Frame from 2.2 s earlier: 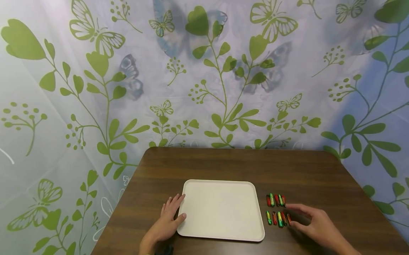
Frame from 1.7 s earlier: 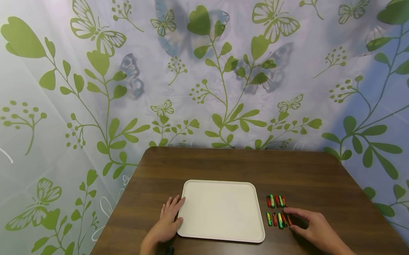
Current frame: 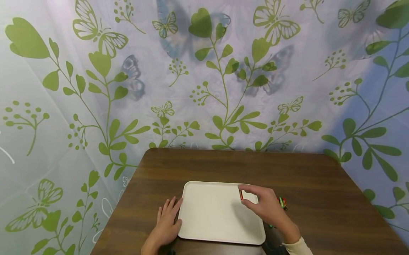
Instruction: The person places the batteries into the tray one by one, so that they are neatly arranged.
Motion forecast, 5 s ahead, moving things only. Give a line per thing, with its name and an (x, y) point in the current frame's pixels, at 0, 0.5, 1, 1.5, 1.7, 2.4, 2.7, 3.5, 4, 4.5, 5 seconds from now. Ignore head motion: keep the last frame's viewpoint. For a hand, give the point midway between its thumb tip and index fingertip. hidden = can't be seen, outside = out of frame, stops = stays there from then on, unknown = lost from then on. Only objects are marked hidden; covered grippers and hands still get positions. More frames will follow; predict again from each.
red and black battery: (241, 194) (213, 193) (193, 198) (187, 204) (186, 205) stops
right hand: (244, 196) (214, 194) (195, 198) (188, 204) (186, 205) (187, 204) (197, 198) (225, 198) (245, 199) (265, 207) (280, 215)

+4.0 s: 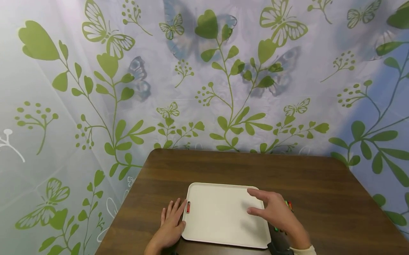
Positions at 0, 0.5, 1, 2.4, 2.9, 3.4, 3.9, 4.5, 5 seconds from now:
red and black battery: (290, 226) (290, 226) (290, 226) (290, 226) (290, 226) (289, 225) (289, 220) (259, 197) (231, 190)
right hand: (250, 201) (271, 209) (286, 218) (290, 227) (293, 228) (290, 227) (291, 222) (261, 198) (233, 191)

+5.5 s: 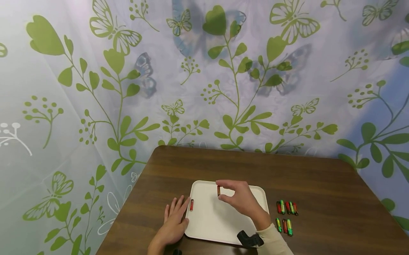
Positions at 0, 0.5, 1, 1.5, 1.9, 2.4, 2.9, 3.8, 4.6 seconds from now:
red and black battery: (219, 191) (204, 200) (196, 205) (194, 204) (194, 205) (200, 205) stops
right hand: (220, 191) (205, 200) (197, 205) (194, 205) (195, 203) (207, 196) (222, 196) (259, 205) (289, 223)

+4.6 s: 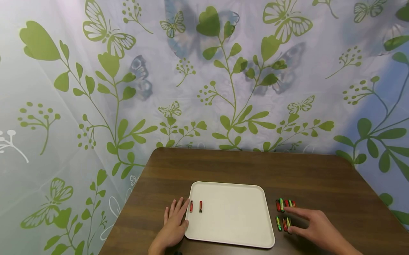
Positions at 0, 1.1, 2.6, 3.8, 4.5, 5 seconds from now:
green and yellow battery: (289, 225) (289, 222) (226, 195) (203, 206) (196, 207) (197, 207)
right hand: (288, 221) (289, 222) (227, 195) (204, 207) (196, 208) (197, 206)

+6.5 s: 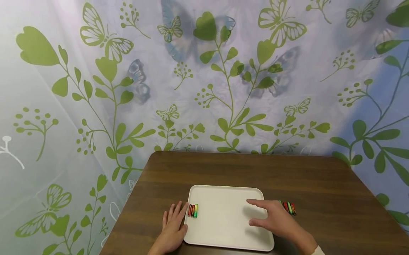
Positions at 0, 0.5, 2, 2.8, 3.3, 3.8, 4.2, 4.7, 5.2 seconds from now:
red and black battery: hidden hidden (282, 219) (248, 206) (232, 203) (215, 203) (205, 206) (200, 208) (197, 209)
right hand: (251, 213) (273, 219) (284, 220) (250, 207) (234, 204) (216, 204) (207, 207) (201, 209) (198, 209)

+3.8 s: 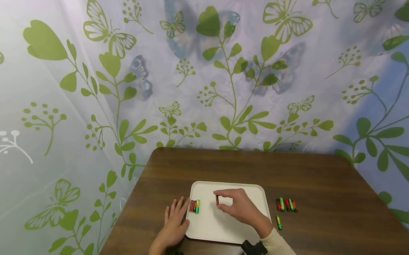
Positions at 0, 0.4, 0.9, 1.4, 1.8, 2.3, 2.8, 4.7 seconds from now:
red and black battery: (217, 200) (208, 203) (202, 205) (200, 206) stops
right hand: (219, 201) (209, 205) (203, 206) (201, 206) (202, 205) (212, 207) (231, 209) (279, 225)

